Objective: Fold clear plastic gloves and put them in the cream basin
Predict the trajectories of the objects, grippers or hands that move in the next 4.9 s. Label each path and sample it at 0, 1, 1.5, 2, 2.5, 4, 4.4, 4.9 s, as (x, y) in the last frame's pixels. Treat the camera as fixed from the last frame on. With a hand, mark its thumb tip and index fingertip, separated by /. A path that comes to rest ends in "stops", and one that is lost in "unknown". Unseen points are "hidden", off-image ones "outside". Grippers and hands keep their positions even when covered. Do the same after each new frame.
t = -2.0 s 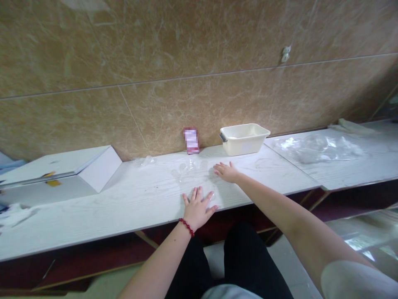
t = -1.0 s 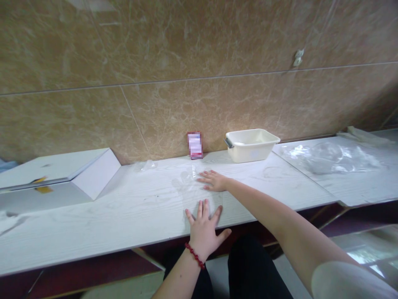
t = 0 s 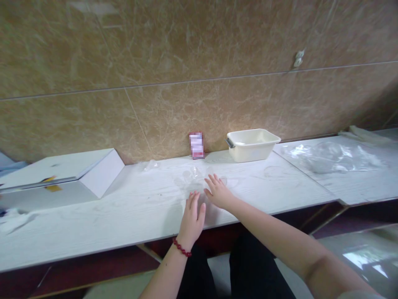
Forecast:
clear plastic glove: (199, 188) (199, 188) (199, 188) (199, 188) (199, 188) (210, 188) (208, 188) (207, 189)
left hand: (204, 207)/(202, 194) (207, 192)/(209, 181) (202, 182)/(204, 172) (194, 169)/(195, 163) (196, 199)/(193, 185) (215, 197)/(213, 180) (217, 201)/(218, 185) (217, 193)/(216, 180)

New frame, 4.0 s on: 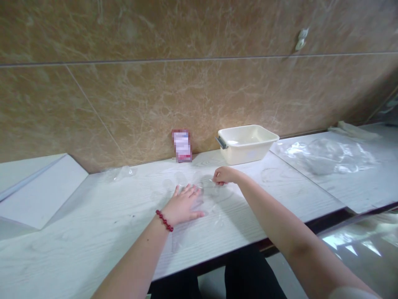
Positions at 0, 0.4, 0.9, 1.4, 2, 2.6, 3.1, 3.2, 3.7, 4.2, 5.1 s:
left hand: (205, 215)/(202, 190) (208, 222)/(208, 196) (206, 211)/(205, 191) (211, 221)/(209, 195) (205, 195)/(204, 190) (198, 186)/(199, 190) (197, 198)/(198, 194) (198, 199)/(199, 193) (200, 199)/(198, 192) (191, 199)/(192, 193) (202, 210)/(205, 199)
right hand: (212, 181)/(215, 183) (211, 182)/(215, 181) (213, 183)/(216, 182) (211, 179)/(214, 179) (204, 184)/(209, 184) (202, 188)/(204, 189) (212, 197)/(205, 192) (212, 199)/(204, 192) (214, 203)/(204, 192) (216, 204)/(205, 191) (207, 196)/(200, 184)

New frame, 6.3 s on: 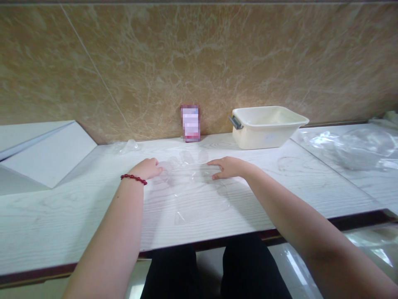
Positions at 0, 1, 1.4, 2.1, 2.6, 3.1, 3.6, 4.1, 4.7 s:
left hand: (162, 169)/(157, 164) (170, 176)/(167, 166) (172, 172)/(168, 172) (177, 168)/(177, 169) (179, 174)/(180, 170) (173, 173)/(171, 169) (178, 179)/(176, 168) (171, 179)/(172, 174) (174, 174)/(175, 167)
right hand: (213, 179)/(207, 164) (211, 179)/(207, 164) (211, 180)/(207, 164) (203, 162)/(201, 158) (186, 163)/(186, 168) (192, 169)/(190, 168) (188, 172)/(186, 169) stops

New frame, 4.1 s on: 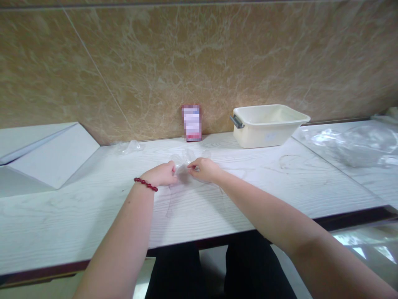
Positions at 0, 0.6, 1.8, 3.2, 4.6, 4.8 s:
left hand: (174, 179)/(175, 174) (176, 173)/(177, 167) (177, 182)/(177, 168) (173, 182)/(176, 168) (172, 222)/(176, 203) (180, 224)/(182, 203)
right hand: (190, 171)/(188, 168) (190, 170)/(188, 171) (193, 168)/(191, 168) (195, 168)/(194, 165) (211, 209)/(211, 208) (212, 207)/(210, 206)

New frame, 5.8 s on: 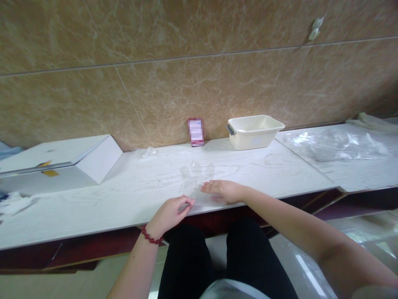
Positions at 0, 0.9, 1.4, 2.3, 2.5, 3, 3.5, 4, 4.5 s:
left hand: (191, 207)/(196, 207) (185, 204)/(192, 200) (188, 184)/(188, 184) (187, 184)/(185, 177) (187, 183)/(186, 179) (185, 177)/(182, 173) (185, 178)/(186, 171) (180, 173)/(175, 169) (186, 183)/(181, 179)
right hand: (213, 201)/(201, 192) (217, 202)/(204, 197) (211, 177)/(206, 181) (210, 174)/(210, 165) (211, 173)/(208, 169) stops

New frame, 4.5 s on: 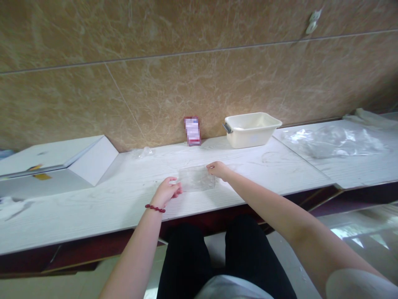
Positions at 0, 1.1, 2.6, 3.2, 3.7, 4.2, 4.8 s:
left hand: (182, 183)/(178, 179) (179, 172)/(177, 167) (203, 185)/(198, 173) (203, 186)/(199, 173) (197, 181)/(193, 172) (201, 172)/(199, 166) (195, 185)/(192, 170)
right hand: (209, 172)/(206, 168) (208, 171)/(206, 166) (212, 166)/(208, 161) (201, 175)/(197, 167) (198, 176)/(196, 169) (197, 182)/(196, 169) (199, 183)/(198, 168)

